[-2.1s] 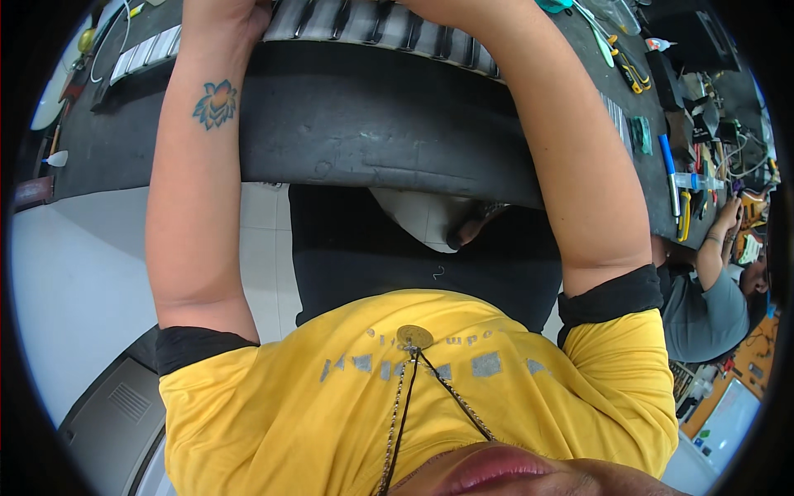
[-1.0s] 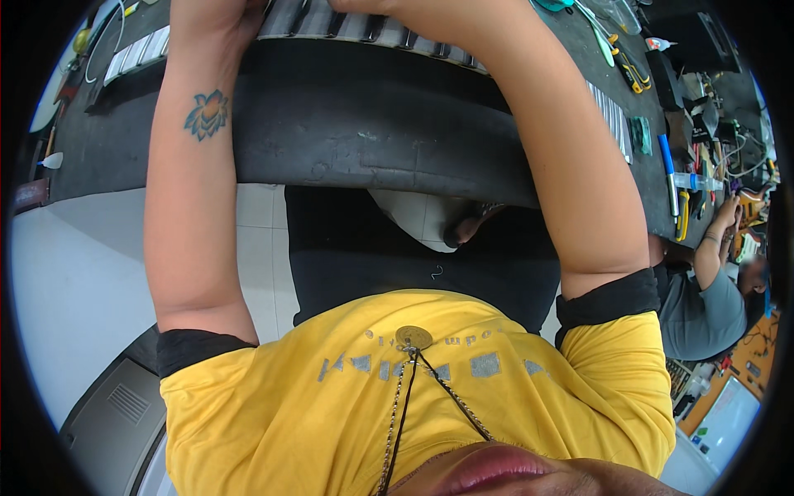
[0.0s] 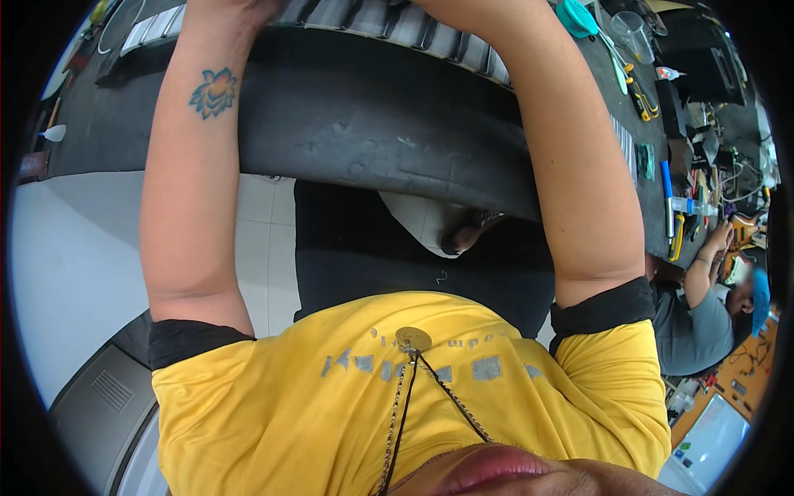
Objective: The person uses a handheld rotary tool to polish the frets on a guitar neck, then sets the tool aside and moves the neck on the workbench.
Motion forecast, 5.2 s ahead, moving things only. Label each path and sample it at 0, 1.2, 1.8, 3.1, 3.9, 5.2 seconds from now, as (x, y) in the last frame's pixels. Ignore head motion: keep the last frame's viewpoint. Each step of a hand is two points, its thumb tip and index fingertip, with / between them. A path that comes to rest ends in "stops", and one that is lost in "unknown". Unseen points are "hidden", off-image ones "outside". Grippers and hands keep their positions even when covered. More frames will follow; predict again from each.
right hand: outside outside outside (347, 42)/(352, 21) (312, 209)/(315, 188) (318, 212)/(322, 190)

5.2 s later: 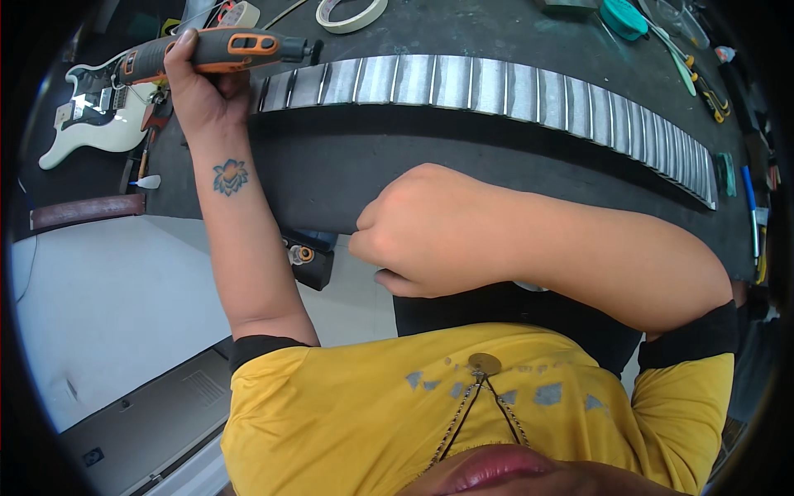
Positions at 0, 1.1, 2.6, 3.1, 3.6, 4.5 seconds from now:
grey and orange rotary tool: (211, 51) (214, 65) (203, 64) (198, 68) (193, 88) (200, 123)
left hand: (188, 33)/(213, 32) (190, 50)/(216, 54) (179, 50)/(197, 47) (176, 61)/(190, 55) (168, 77)/(191, 72) (156, 113)/(188, 92)

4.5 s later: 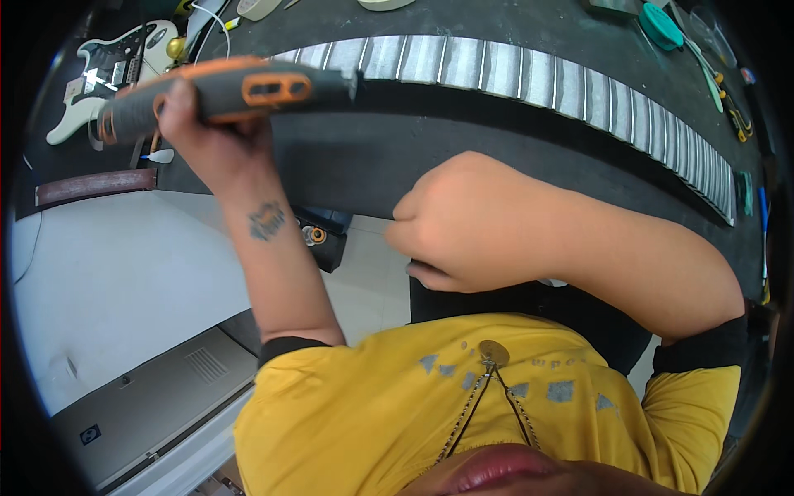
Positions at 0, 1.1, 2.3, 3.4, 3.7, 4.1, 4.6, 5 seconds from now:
grey and orange rotary tool: (223, 94) (244, 109) (197, 54) (202, 59) (202, 56) (196, 48) (212, 62) (220, 63)
left hand: (175, 82)/(211, 61) (221, 100)/(237, 85) (178, 42)/(198, 47) (180, 49)/(208, 51) (183, 44)/(208, 48) (175, 32)/(191, 40) (173, 47)/(195, 52) (174, 43)/(198, 53)

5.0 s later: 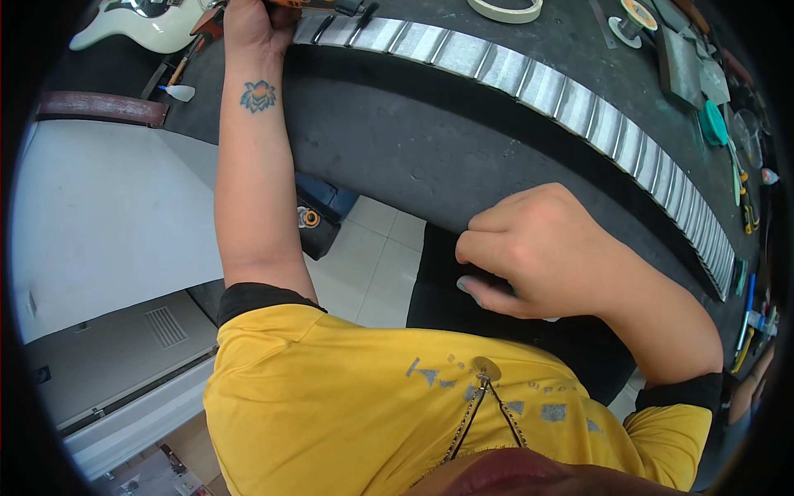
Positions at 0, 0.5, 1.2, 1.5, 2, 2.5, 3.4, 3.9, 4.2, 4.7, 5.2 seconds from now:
grey and orange rotary tool: (298, 2) (285, 6) (283, 4) outside outside outside (313, 1) outside outside stops

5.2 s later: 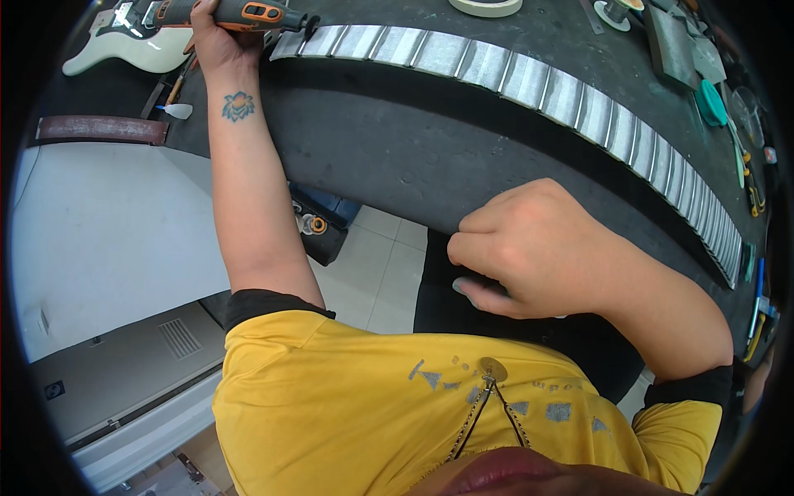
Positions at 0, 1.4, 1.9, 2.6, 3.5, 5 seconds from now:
grey and orange rotary tool: (230, 14) (225, 16) (210, 12) hidden hidden hidden
left hand: (204, 0)/outside outside (169, 11)/outside unknown
right hand: (480, 281)/(491, 262) (479, 280)/(490, 261) (476, 297)/(478, 277) unknown

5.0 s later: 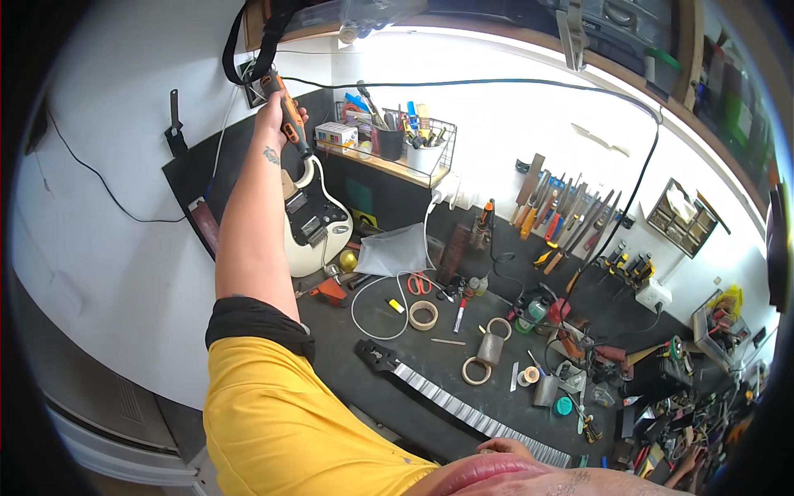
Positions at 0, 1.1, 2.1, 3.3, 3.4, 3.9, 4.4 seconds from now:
guitar neck with taped fretboard: (453, 407) (466, 427) (467, 369) (464, 378) stops
left hand: (286, 89)/(294, 99) (378, 379)/(376, 358) (375, 370)/(374, 354) (484, 481)/(504, 468) (484, 480)/(501, 472) (478, 480)/(502, 465) (481, 482)/(508, 466)
right hand: (484, 454)/(480, 453) (542, 472)/(565, 453) (591, 492)/(602, 490) (558, 490)/(582, 480) (552, 490)/(575, 479) outside/(578, 492) (555, 491)/(577, 478)

